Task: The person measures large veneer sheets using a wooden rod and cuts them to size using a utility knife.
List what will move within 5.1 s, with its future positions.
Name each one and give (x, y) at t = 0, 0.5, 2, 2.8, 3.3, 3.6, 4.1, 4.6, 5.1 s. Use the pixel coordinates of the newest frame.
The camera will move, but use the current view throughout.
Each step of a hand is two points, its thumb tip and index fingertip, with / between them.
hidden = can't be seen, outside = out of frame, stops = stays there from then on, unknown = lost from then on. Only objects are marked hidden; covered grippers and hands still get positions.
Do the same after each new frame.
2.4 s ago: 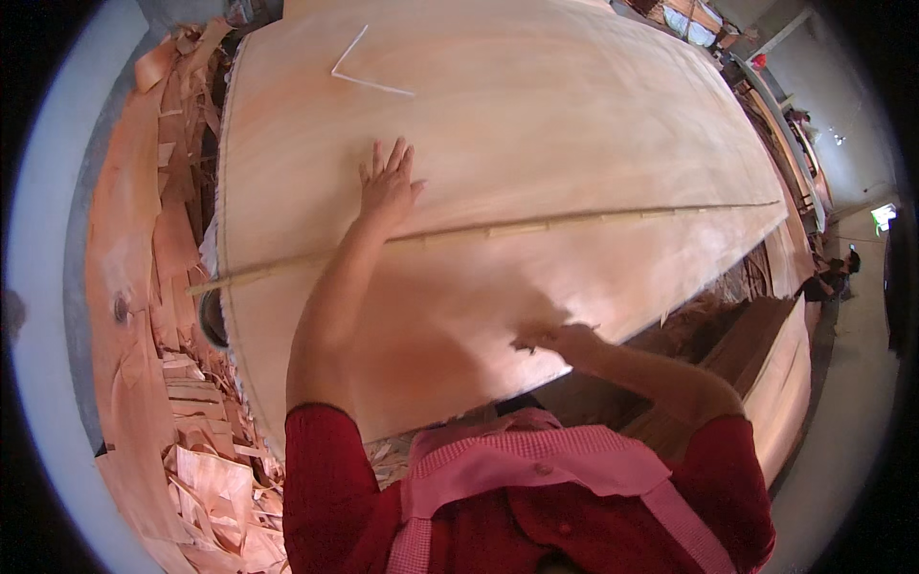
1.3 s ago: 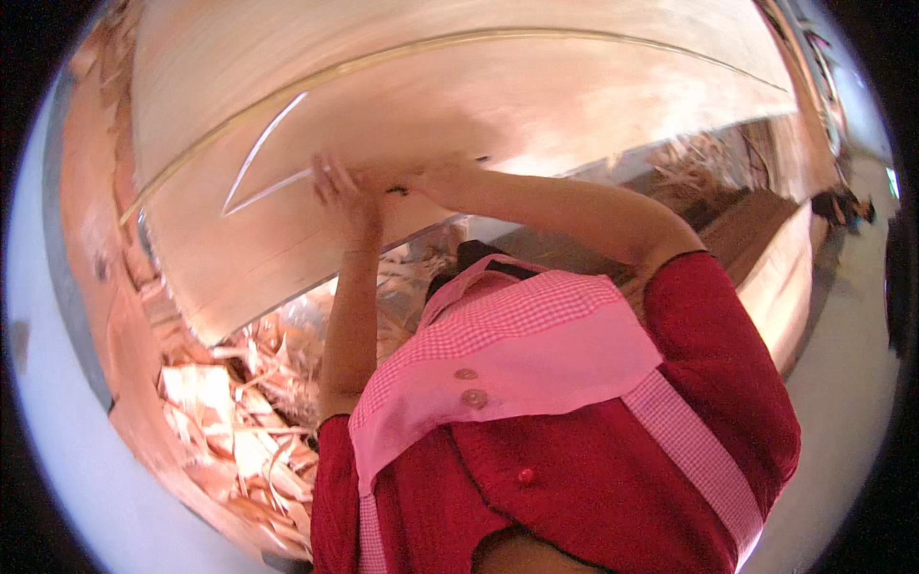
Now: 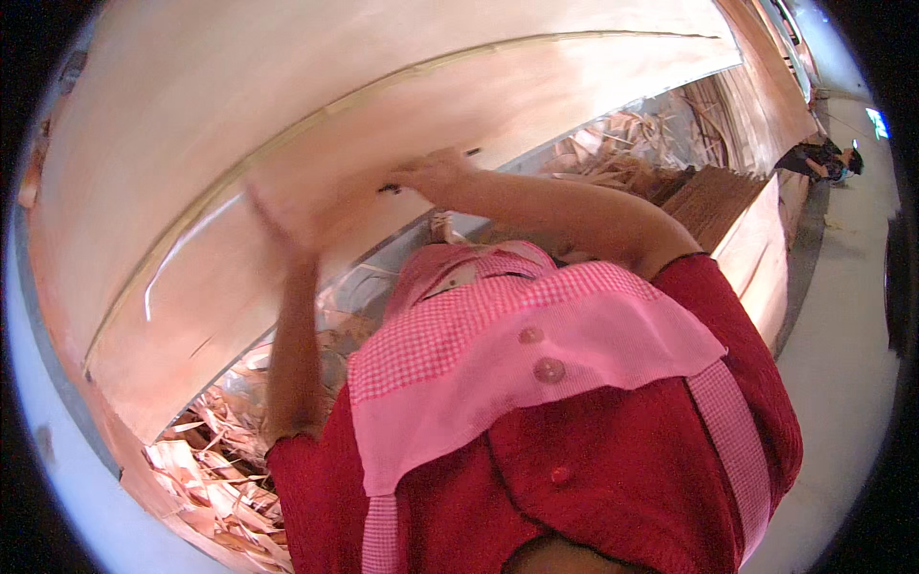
black utility knife: (402, 184) (548, 105) (702, 54) (713, 54) (744, 97) (743, 62) (739, 77) (717, 61) (720, 85)
white tape strip: (179, 244) (320, 127) (656, 13) (662, 18) (724, 46) (747, 52) (739, 64) (719, 47) (724, 74)
thin veneer offcut strip: hidden hidden hidden (718, 65) (702, 107) (768, 76) (768, 76) (768, 76) hidden
left hand: (294, 200)/(254, 186) (439, 107)/(406, 83) (665, 40)/(661, 23) (667, 39)/(663, 23) (724, 49)/(718, 32) (750, 52)/(742, 43) (721, 56)/(724, 52) (715, 57)/(716, 50) (704, 65)/(706, 50)
right hand: (414, 181)/(393, 179) (560, 106)/(538, 100) (705, 56)/(697, 50) (715, 55)/(712, 49) (743, 97)/(736, 91) (745, 66)/(735, 55) (733, 70)/(729, 73) (712, 57)/(712, 62) (719, 85)/(715, 84)

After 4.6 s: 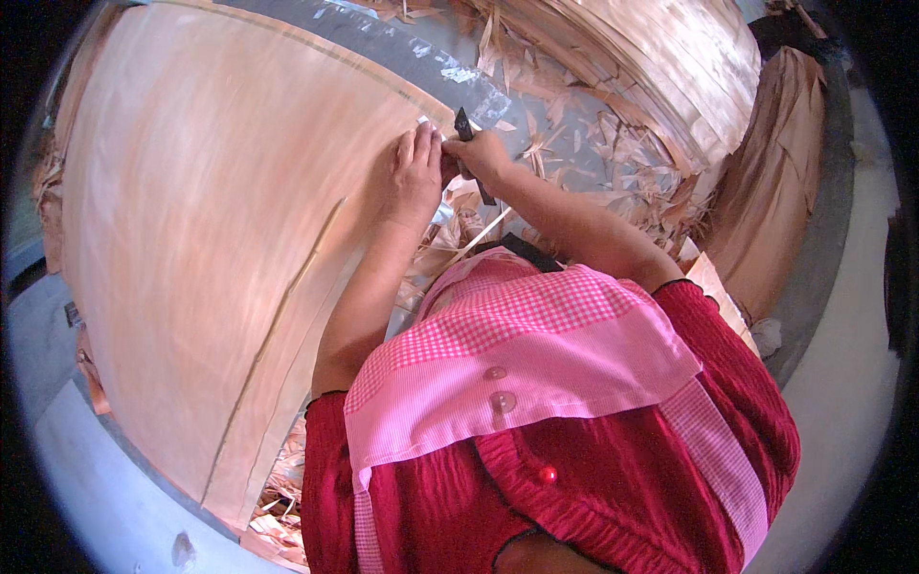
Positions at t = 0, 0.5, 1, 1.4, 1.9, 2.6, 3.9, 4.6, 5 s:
black utility knife: (468, 139) (486, 200) (472, 182) (509, 210) (339, 328) (398, 369) (279, 481) (253, 507) (235, 508)
white tape strip: (432, 131) (459, 201) (445, 179) (482, 210) (322, 337) (389, 371) (274, 482) (253, 508) (231, 510)
left hand: (434, 163)/(437, 132) (382, 255)/(366, 224) (443, 208)/(445, 178) (409, 297)/(403, 270) (340, 378)/(325, 354) (314, 444)/(309, 430) (246, 489)/(231, 483) (238, 509)/(223, 504) (232, 514)/(226, 510)
right hand: (445, 147)/(452, 156) (475, 213)/(474, 205) (454, 188)/(461, 200) (493, 221)/(498, 226) (329, 345)/(338, 345) (386, 380)/(393, 367) (278, 488)/(286, 483) (252, 511)/(255, 504) (230, 508)/(233, 508)

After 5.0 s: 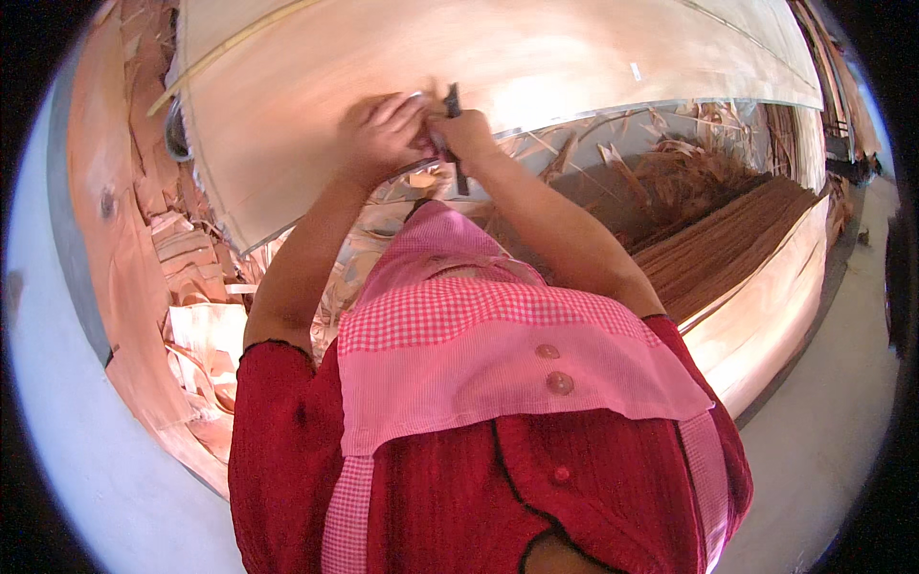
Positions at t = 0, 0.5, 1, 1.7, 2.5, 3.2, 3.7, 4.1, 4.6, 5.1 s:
long bamboo rod: (251, 32) (251, 32) (251, 32) (251, 32) (251, 32) (251, 32) (251, 32) (251, 32) (251, 32) (233, 17)
black utility knife: (455, 122) (338, 199) (294, 207) (274, 259) (277, 4) outside (240, 9) (230, 10) outside (276, 26)
white tape strip: (428, 122) (318, 211) (274, 243) hidden hidden hidden hidden hidden hidden hidden
large veneer sheet: (431, 50) (431, 50) (431, 50) (431, 50) (431, 50) outside outside outside hidden outside
left hand: (421, 133)/(420, 109) (260, 202)/(249, 170) (260, 217)/(266, 194) (243, 240)/(254, 223) unknown
right hand: (428, 117)/(429, 128) (327, 212)/(338, 214) (282, 210)/(297, 221) (256, 251)/(267, 246) outside/(281, 3) (219, 2)/outside (233, 5)/outside (227, 5)/(238, 1) outside (271, 12)/(274, 16)

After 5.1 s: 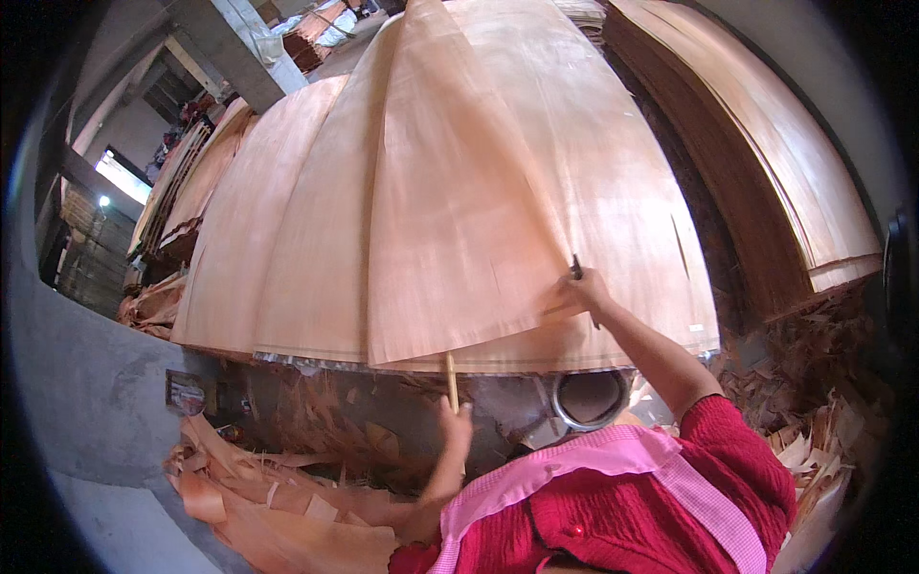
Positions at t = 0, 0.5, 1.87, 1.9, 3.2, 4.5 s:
long bamboo rod: (451, 382) (494, 375) (663, 422) (665, 422) (851, 346) hidden
black utility knife: (580, 280) (541, 345) (644, 338) (645, 337) (858, 294) (871, 248)
large veneer sheet: (503, 201) (528, 209) (607, 211) (606, 210) (818, 182) (832, 167)
left hand: (467, 403)/(448, 397) (509, 395)/(501, 386) (536, 370)/(506, 350) (536, 370)/(506, 350) (849, 236)/(849, 222) (832, 239)/(833, 233)
right hand: (562, 281)/(563, 285) (540, 350)/(538, 333) (638, 343)/(641, 319) (640, 342)/(643, 318) (856, 288)/(852, 282) (870, 250)/(868, 244)

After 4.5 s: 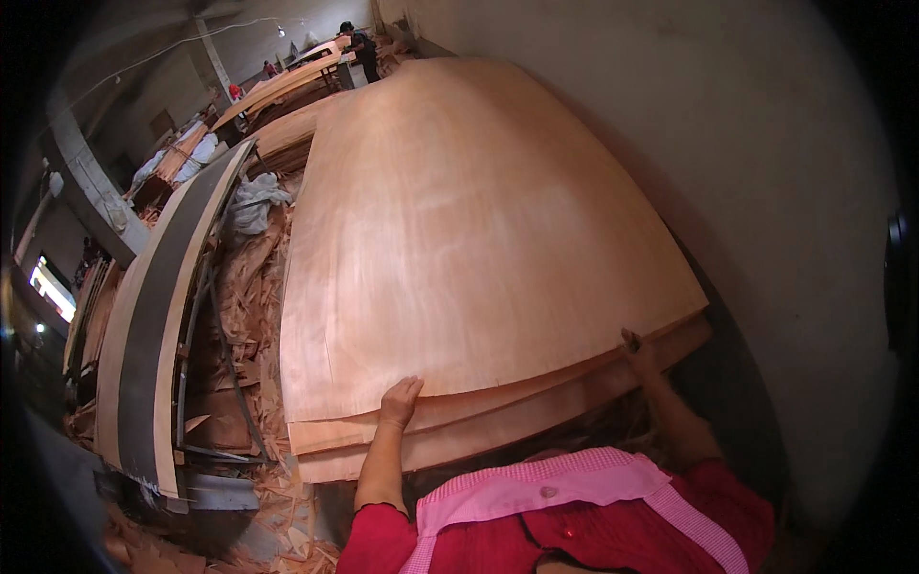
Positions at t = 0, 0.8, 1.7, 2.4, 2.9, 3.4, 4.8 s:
long bamboo rod: hidden hidden hidden hidden hidden (682, 234) (193, 325)
black utility knife: (632, 342) (664, 350) (655, 344) (659, 342) (709, 348) (777, 419) (229, 378)
large veneer sheet: (474, 237) (490, 262) (493, 335) (493, 332) (479, 302) (195, 314) (195, 314)
left hand: (413, 392)/(419, 380) (404, 436)/(409, 417) (410, 434)/(410, 410) (420, 432)/(416, 406) (429, 429)/(425, 405) (436, 430)/(426, 408) (215, 568)/(211, 563)
right hand: (623, 349)/(627, 334) (657, 346)/(658, 341) (647, 346)/(652, 334) (651, 345)/(656, 331) (696, 353)/(702, 345) (768, 413)/(773, 407) (225, 378)/(230, 387)

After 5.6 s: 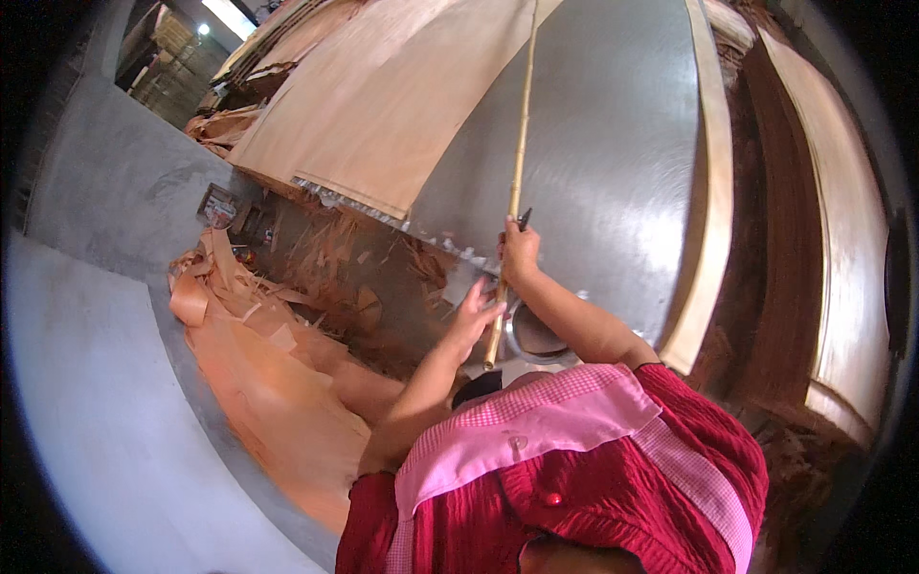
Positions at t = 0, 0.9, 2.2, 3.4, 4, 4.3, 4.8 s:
long bamboo rod: (521, 143) (396, 100) (293, 126) (531, 236) (541, 218) (506, 218) (438, 189)
black utility knife: (523, 224) (435, 210) (323, 132) (530, 294) (538, 288) (503, 275) (430, 241)
large veneer sheet with splits: (409, 93) (385, 97) (271, 93) (379, 135) (329, 161) (311, 161) (313, 142)
left hand: (500, 304)/(485, 281) (336, 225)/(337, 215) (289, 143)/(295, 148) (280, 244)/(298, 244) (294, 240)/(297, 239) (271, 211)/(272, 209) (276, 212)/(278, 209)
right hand: (509, 214)/(508, 226) (428, 214)/(438, 216) (313, 112)/(324, 126) (511, 292)/(512, 295) (525, 285)/(528, 289) (492, 278)/(493, 284) (420, 238)/(427, 243)

